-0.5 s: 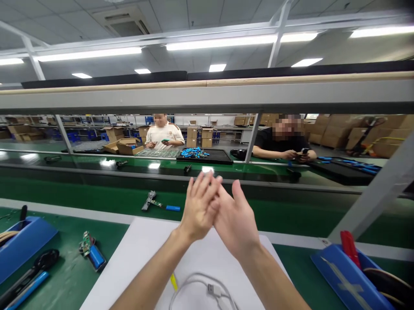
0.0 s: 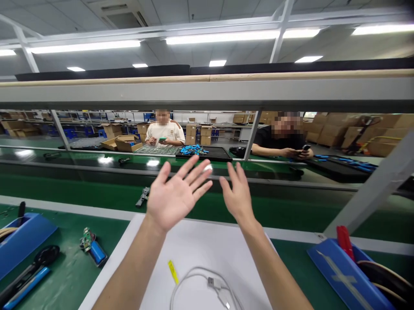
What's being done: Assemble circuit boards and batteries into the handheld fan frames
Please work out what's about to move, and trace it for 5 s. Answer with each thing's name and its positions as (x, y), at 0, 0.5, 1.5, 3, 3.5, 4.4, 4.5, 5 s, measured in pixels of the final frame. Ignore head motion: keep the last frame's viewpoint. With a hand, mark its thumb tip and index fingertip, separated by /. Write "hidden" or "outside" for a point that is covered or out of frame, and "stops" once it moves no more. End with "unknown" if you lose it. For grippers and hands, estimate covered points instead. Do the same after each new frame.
left hand: (171, 160)/(200, 155) (227, 201)/(228, 179) (170, 168)/(177, 151) unknown
right hand: (221, 178)/(228, 162) (216, 181)/(195, 177) (163, 228)/(170, 181) (227, 195)/(220, 203) (226, 194)/(221, 203) (225, 196)/(220, 206) stops

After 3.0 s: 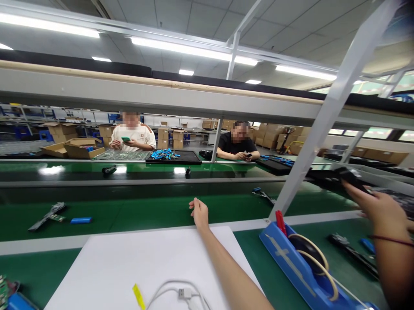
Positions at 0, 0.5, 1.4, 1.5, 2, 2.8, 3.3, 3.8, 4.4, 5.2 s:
black handheld fan frame with circuit board and blue battery: (263, 195) (263, 195) (263, 195) (263, 195) (263, 195) (236, 199) (229, 198) (213, 199) (197, 178) (96, 206)
right hand: (195, 197)/(190, 205) (195, 196)/(190, 205) (194, 198)/(190, 209) (194, 198)/(190, 209) (193, 199)/(190, 209) (221, 198)/(227, 192) (235, 205)/(240, 203) (225, 200)/(230, 199) (216, 168)/(214, 162) (157, 212)/(151, 188)

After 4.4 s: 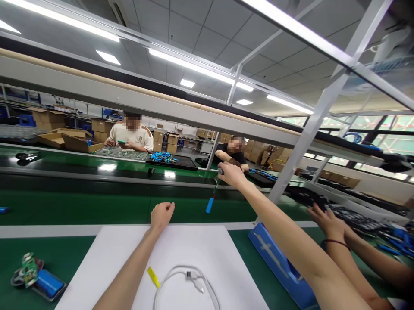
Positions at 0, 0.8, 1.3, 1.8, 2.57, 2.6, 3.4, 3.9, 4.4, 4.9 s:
black handheld fan frame with circuit board and blue battery: (218, 179) (194, 184) (232, 173) (230, 174) (220, 186) (220, 186) (211, 193) (215, 189) stops
left hand: (173, 202)/(172, 214) (192, 188)/(187, 192) (189, 184)/(180, 187) (196, 189)/(185, 191) (198, 198)/(195, 195) (198, 197)/(195, 195) (202, 189)/(198, 194) (199, 187)/(198, 186) (198, 189)/(199, 185) (196, 189)/(197, 188)
right hand: (220, 175)/(218, 169) (189, 201)/(179, 184) (190, 194)/(182, 204) (193, 195)/(188, 200) (199, 204)/(198, 213) (200, 204)/(198, 212) (206, 198)/(203, 204) (204, 197)/(200, 204) (202, 199)/(198, 206) (201, 200)/(197, 207)

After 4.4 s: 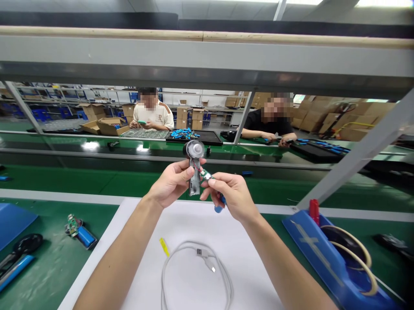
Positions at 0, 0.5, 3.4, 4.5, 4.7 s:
black handheld fan frame with circuit board and blue battery: (195, 166) (193, 166) (230, 183) (193, 174) (199, 184)
left hand: (197, 167)/(204, 162) (194, 168)/(202, 167) (178, 162)/(181, 157) (187, 166)/(192, 157) (191, 169)/(196, 164)
right hand: (208, 179)/(203, 187) (205, 181)/(201, 189) (220, 174)/(219, 171) (207, 174)/(200, 167) (208, 178)/(202, 169)

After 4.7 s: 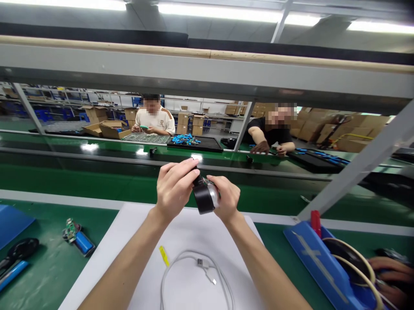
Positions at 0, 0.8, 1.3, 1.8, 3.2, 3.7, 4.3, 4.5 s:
black handheld fan frame with circuit board and blue battery: (204, 192) (190, 175) (183, 189) (176, 191) (141, 190) stops
black handheld fan frame with circuit board and blue battery: (164, 185) (164, 185) (164, 185) (157, 182) (181, 182) (174, 185) (199, 168) (199, 165)
left hand: (195, 177)/(202, 173) (193, 176)/(193, 177) (184, 189)/(182, 189) (157, 186)/(156, 177) (168, 155)/(184, 160) (155, 161)/(172, 158) (188, 165)/(196, 161) (199, 166)/(202, 166)
right hand: (212, 186)/(207, 177) (201, 181)/(200, 184) (198, 198)/(196, 189) (201, 194)/(197, 194) (182, 195)/(182, 203) (186, 189)/(185, 198) (207, 176)/(204, 184) (205, 180)/(200, 186)

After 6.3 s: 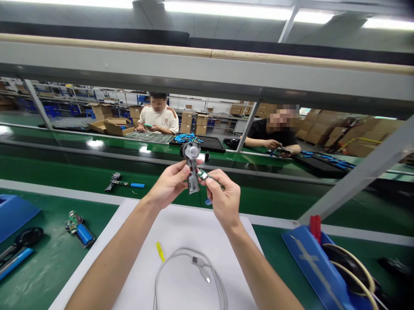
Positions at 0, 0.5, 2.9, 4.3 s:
black handheld fan frame with circuit board and blue battery: (192, 166) (195, 165) (215, 170) (188, 181)
left hand: (192, 165)/(202, 162) (191, 164)/(201, 160) (192, 171)/(195, 170) (191, 180)/(190, 183)
right hand: (208, 177)/(203, 186) (206, 177)/(201, 185) (201, 177)/(207, 171) (200, 184)/(197, 185)

